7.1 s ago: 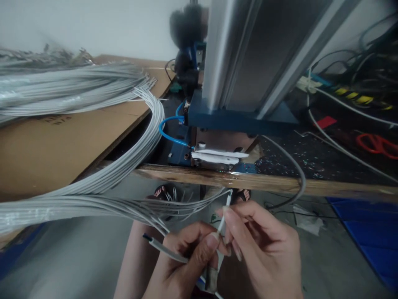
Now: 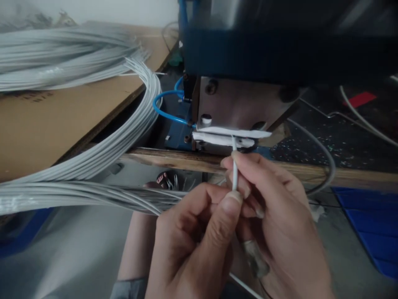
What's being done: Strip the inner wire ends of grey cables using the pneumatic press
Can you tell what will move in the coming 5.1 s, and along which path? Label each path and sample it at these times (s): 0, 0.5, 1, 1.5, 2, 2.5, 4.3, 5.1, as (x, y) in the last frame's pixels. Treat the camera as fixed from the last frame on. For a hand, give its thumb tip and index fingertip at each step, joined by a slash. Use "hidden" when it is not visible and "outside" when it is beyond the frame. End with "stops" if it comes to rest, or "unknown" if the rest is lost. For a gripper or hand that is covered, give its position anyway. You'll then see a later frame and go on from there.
grey cable: (235, 177) (236, 174) (235, 171) (235, 172) (232, 186) (229, 226) hidden hidden
bunch of grey cables: hidden hidden hidden hidden hidden hidden (194, 218) (182, 271)
left hand: (249, 195)/(252, 220) (258, 189)/(257, 214) (252, 179)/(257, 201) (242, 182)/(252, 210) (239, 200)/(248, 231) (201, 227)/(206, 229) outside unknown
right hand: (219, 158)/(227, 169) (226, 157)/(226, 162) (231, 152)/(229, 162) (228, 149)/(232, 163) (227, 168)/(229, 182) (223, 210)/(227, 236) unknown

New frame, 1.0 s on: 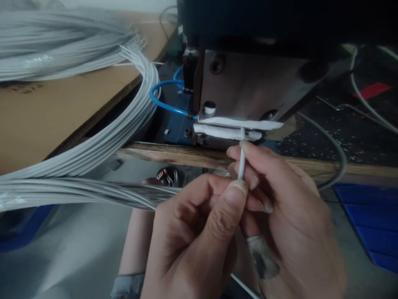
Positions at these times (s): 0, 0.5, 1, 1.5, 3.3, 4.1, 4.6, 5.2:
grey cable: (241, 166) (242, 167) (238, 183) (233, 225) hidden hidden hidden hidden
bunch of grey cables: hidden hidden hidden hidden (195, 216) (183, 272) (193, 246) (189, 223)
left hand: (263, 175)/(267, 199) (250, 178)/(261, 209) (246, 198)/(255, 231) (203, 227)/(209, 228) outside unknown
right hand: (237, 145)/(235, 156) (234, 141)/(238, 157) (232, 163)/(234, 179) (228, 209)/(231, 236) unknown

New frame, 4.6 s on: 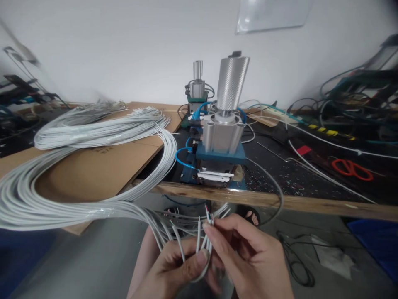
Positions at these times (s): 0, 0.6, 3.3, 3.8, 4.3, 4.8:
bunch of grey cables: (200, 245) (197, 235) (195, 243) (197, 246) (201, 244) (205, 240)
left hand: (210, 254)/(219, 284) (207, 224)/(204, 235) unknown
right hand: (203, 229)/(206, 237) (210, 210)/(211, 216) (221, 209)/(214, 227) (219, 202)/(234, 224) (215, 203)/(219, 216) (212, 189)/(215, 202)

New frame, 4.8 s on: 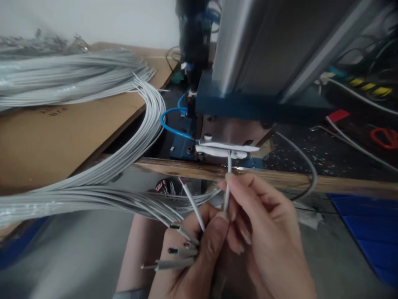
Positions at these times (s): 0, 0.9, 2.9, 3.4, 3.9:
bunch of grey cables: (202, 237) (208, 222) (203, 235) (214, 271) (214, 264)
left hand: (237, 208)/(229, 260) (247, 193)/(243, 237) (235, 233)/(226, 246) (244, 273)/(234, 279) (245, 234)/(223, 268)
right hand: (221, 175)/(222, 195) (224, 168)/(233, 187) unknown

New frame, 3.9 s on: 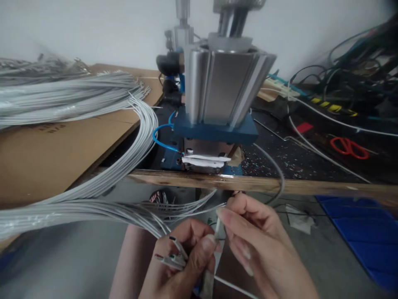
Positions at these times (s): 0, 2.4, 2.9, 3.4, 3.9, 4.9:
bunch of grey cables: (193, 256) (190, 243) (191, 226) (193, 225) (191, 226) (194, 250)
right hand: (214, 212)/(229, 227) (206, 182)/(206, 193) (202, 176)/(205, 186) (204, 174)/(209, 186) (202, 171)/(207, 184) (210, 210)/(212, 237)

